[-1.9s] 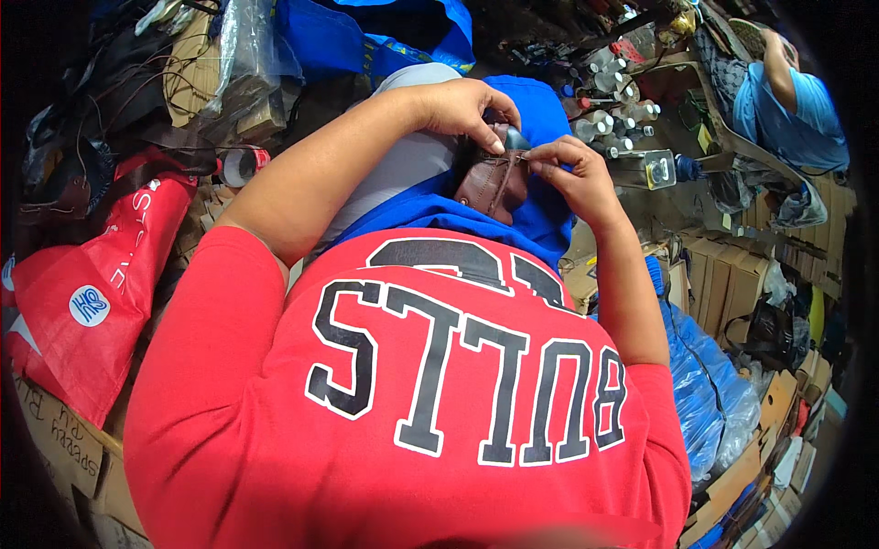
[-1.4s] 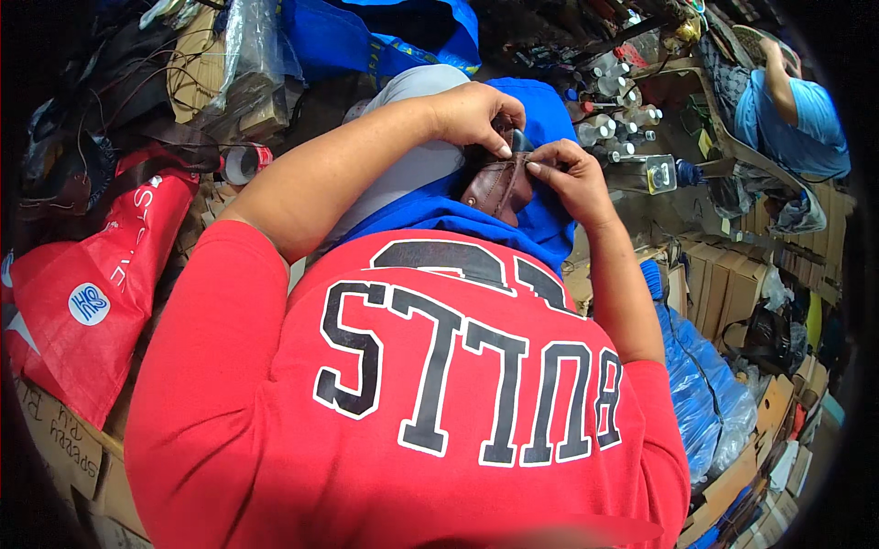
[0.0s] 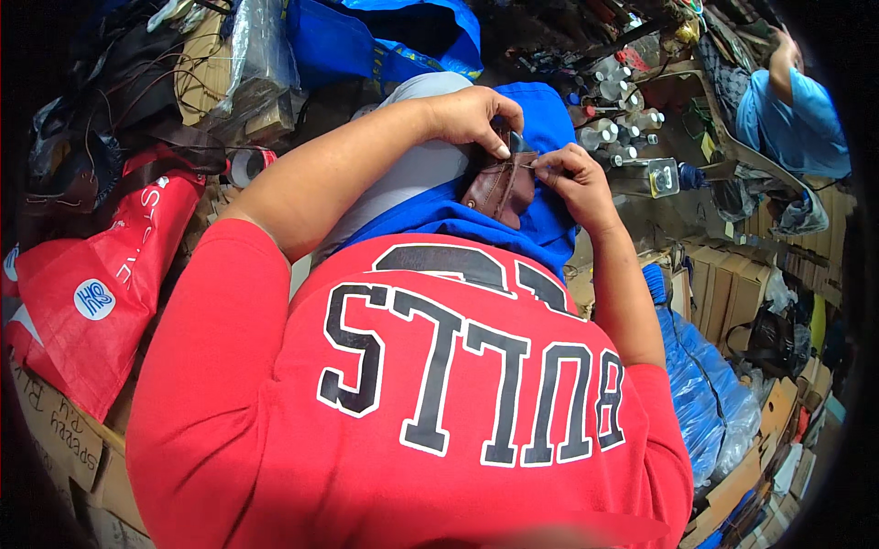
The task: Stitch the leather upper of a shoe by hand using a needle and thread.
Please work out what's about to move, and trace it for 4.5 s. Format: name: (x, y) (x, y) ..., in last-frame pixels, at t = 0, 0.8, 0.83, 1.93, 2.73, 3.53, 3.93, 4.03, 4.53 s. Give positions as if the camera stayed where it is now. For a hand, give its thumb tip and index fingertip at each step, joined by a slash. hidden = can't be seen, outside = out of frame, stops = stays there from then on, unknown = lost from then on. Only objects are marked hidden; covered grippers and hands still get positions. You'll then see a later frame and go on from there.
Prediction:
brown leather shoe: (501, 184) (503, 185) (503, 185) hidden (486, 153) (494, 154) (493, 179) stops
needle with dark thread: (522, 165) (521, 162) (521, 162) hidden hidden hidden (546, 168) (534, 168) (525, 162)
left hand: (503, 160)/(520, 141) (504, 160)/(521, 141) (505, 161)/(522, 141) (505, 203)/(508, 192) (498, 209)/(499, 197) (506, 202)/(512, 190) (484, 148)/(508, 129) (490, 152)/(512, 134) (496, 156)/(515, 139)
right hand: (541, 175)/(538, 166) (540, 171)/(536, 163) (539, 171)/(536, 162) (529, 175)/(535, 138) (491, 169)/(494, 137) (522, 174)/(530, 145) (569, 175)/(560, 166) (552, 174)/(547, 166) (542, 171)/(540, 162)

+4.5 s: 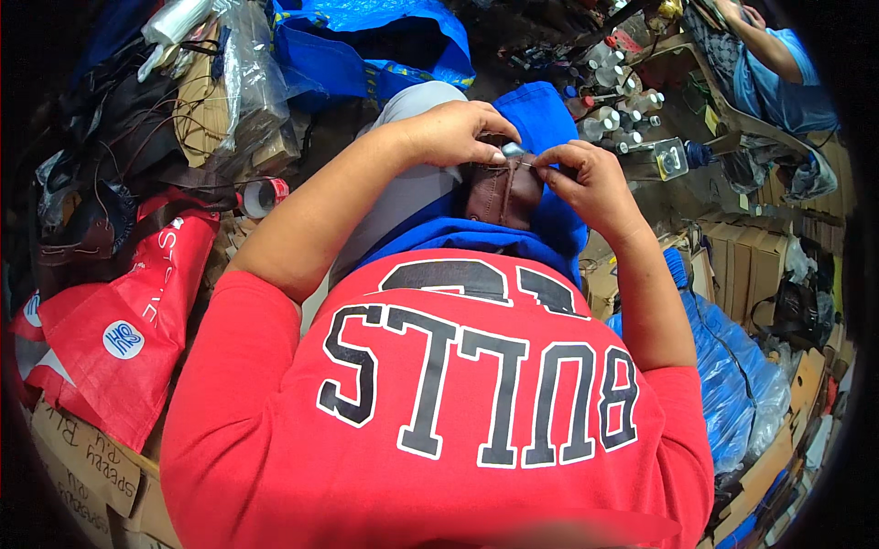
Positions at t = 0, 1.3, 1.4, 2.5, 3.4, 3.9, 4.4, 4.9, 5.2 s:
needle with dark thread: (526, 165) (512, 163) (513, 164) (511, 163) (508, 158) (498, 162) stops
left hand: (497, 163)/(515, 143) (478, 148)/(500, 130) (462, 147)/(492, 134) (483, 164)/(498, 161) (476, 155)/(494, 151) (454, 161)/(471, 155) (459, 153)/(475, 148) (473, 161)/(489, 158) (463, 166)/(477, 160)
right hand: (544, 172)/(541, 163) (530, 177)/(527, 167) (537, 175)/(529, 164) (535, 169)/(522, 163) stops

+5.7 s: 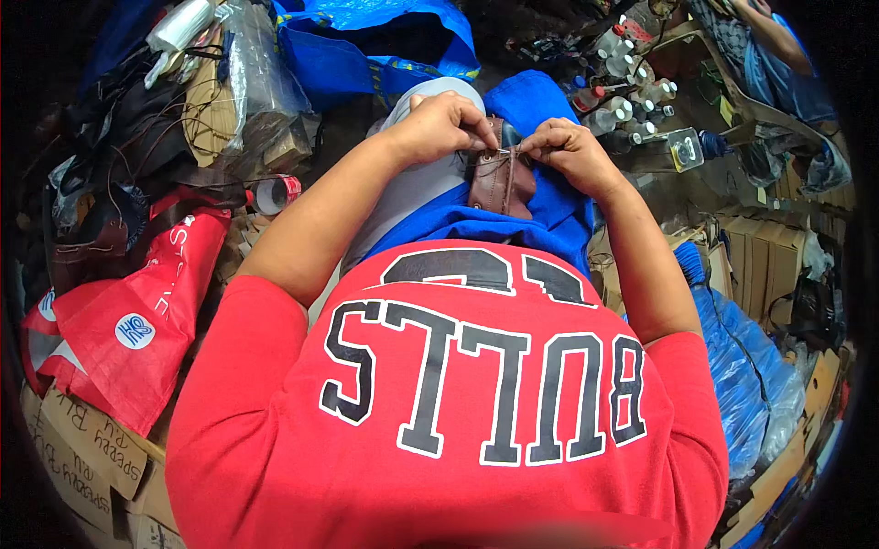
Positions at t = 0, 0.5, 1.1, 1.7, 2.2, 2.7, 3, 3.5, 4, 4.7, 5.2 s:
needle with dark thread: (510, 151) (516, 152) (508, 151) (510, 148) (508, 145) (512, 143) (513, 143) (563, 158) (524, 136) (576, 164) (556, 158)
left hand: (481, 154)/(492, 148) (496, 153)/(495, 139) (482, 155)/(473, 149) (489, 156)/(485, 148) (494, 148)/(490, 139) (479, 148)/(488, 140) (472, 150)/(487, 148) (361, 152)/(363, 151) (425, 50)/(437, 74) (409, 129)/(404, 130) (530, 122)/(538, 104)
right hand: (535, 156)/(522, 149) (533, 163)/(524, 148) (529, 160)/(525, 148) (524, 156)/(521, 146) (518, 149)/(528, 146) (531, 153)/(532, 150) (530, 154)/(529, 154) (596, 169)/(600, 169) (583, 81)/(567, 104) (609, 167)/(612, 176) (568, 100)/(527, 56)

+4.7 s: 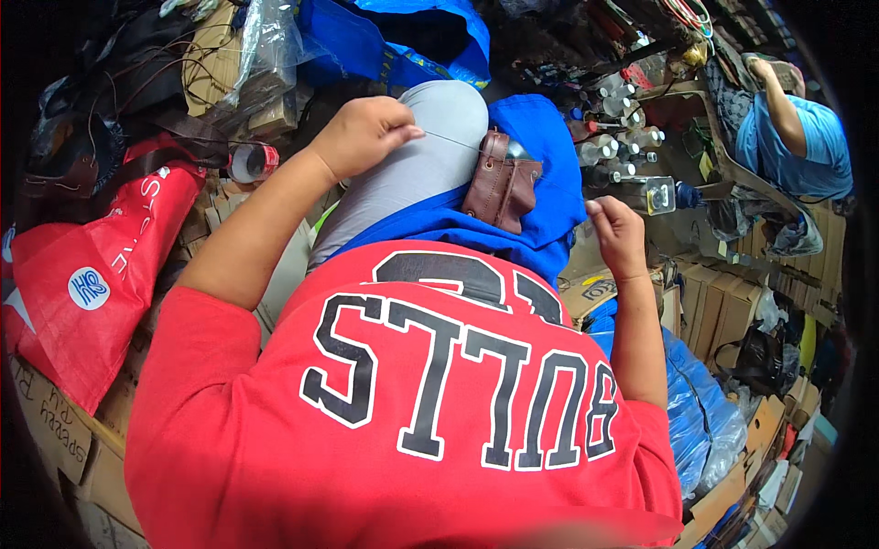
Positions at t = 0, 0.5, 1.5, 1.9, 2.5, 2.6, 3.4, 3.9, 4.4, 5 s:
brown leather shoe: (501, 185) (501, 185) (496, 188) (496, 190) (498, 192) (498, 192) (503, 195) (488, 137) (500, 190) (493, 188)
needle with dark thread: (566, 192) (548, 183) (509, 165) (510, 166) (511, 168) (511, 168) (536, 175) (533, 185) (529, 194) (530, 178)
left hand: (413, 125)/(406, 125) (543, 148)/(554, 132) (480, 158)/(495, 153) (478, 158)/(493, 155) (478, 159)/(492, 157) (479, 160)/(492, 157) (513, 169)/(516, 168) (528, 212)/(517, 206) (486, 176)/(496, 167) (484, 155)/(480, 143)
right hand: (593, 200)/(593, 209) (588, 138)/(556, 85) (521, 190)/(524, 183) (521, 190)/(523, 183) (521, 188)/(525, 183) (522, 188)/(525, 183) (540, 183)/(543, 170) (533, 194)/(537, 183) (519, 199)/(538, 204) (523, 197)/(529, 181)

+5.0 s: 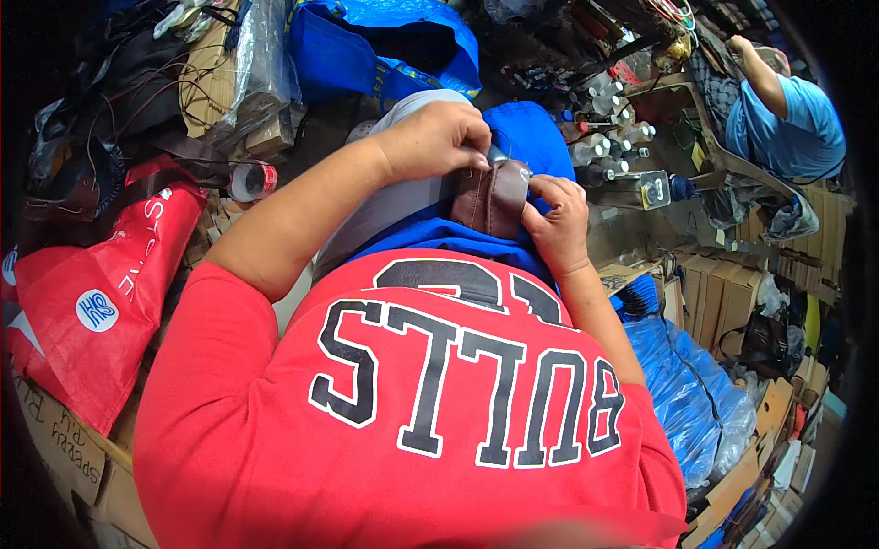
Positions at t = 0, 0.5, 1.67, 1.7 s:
needle with dark thread: (526, 183) (531, 194) (570, 199) (575, 202)
left hand: (480, 163)/(476, 152) (472, 173)/(461, 141) (478, 84)/(469, 131) (473, 83)/(460, 127)
right hand: (520, 202)/(525, 185) (530, 206)/(533, 200) (665, 180)/(653, 187) (670, 189)/(660, 196)

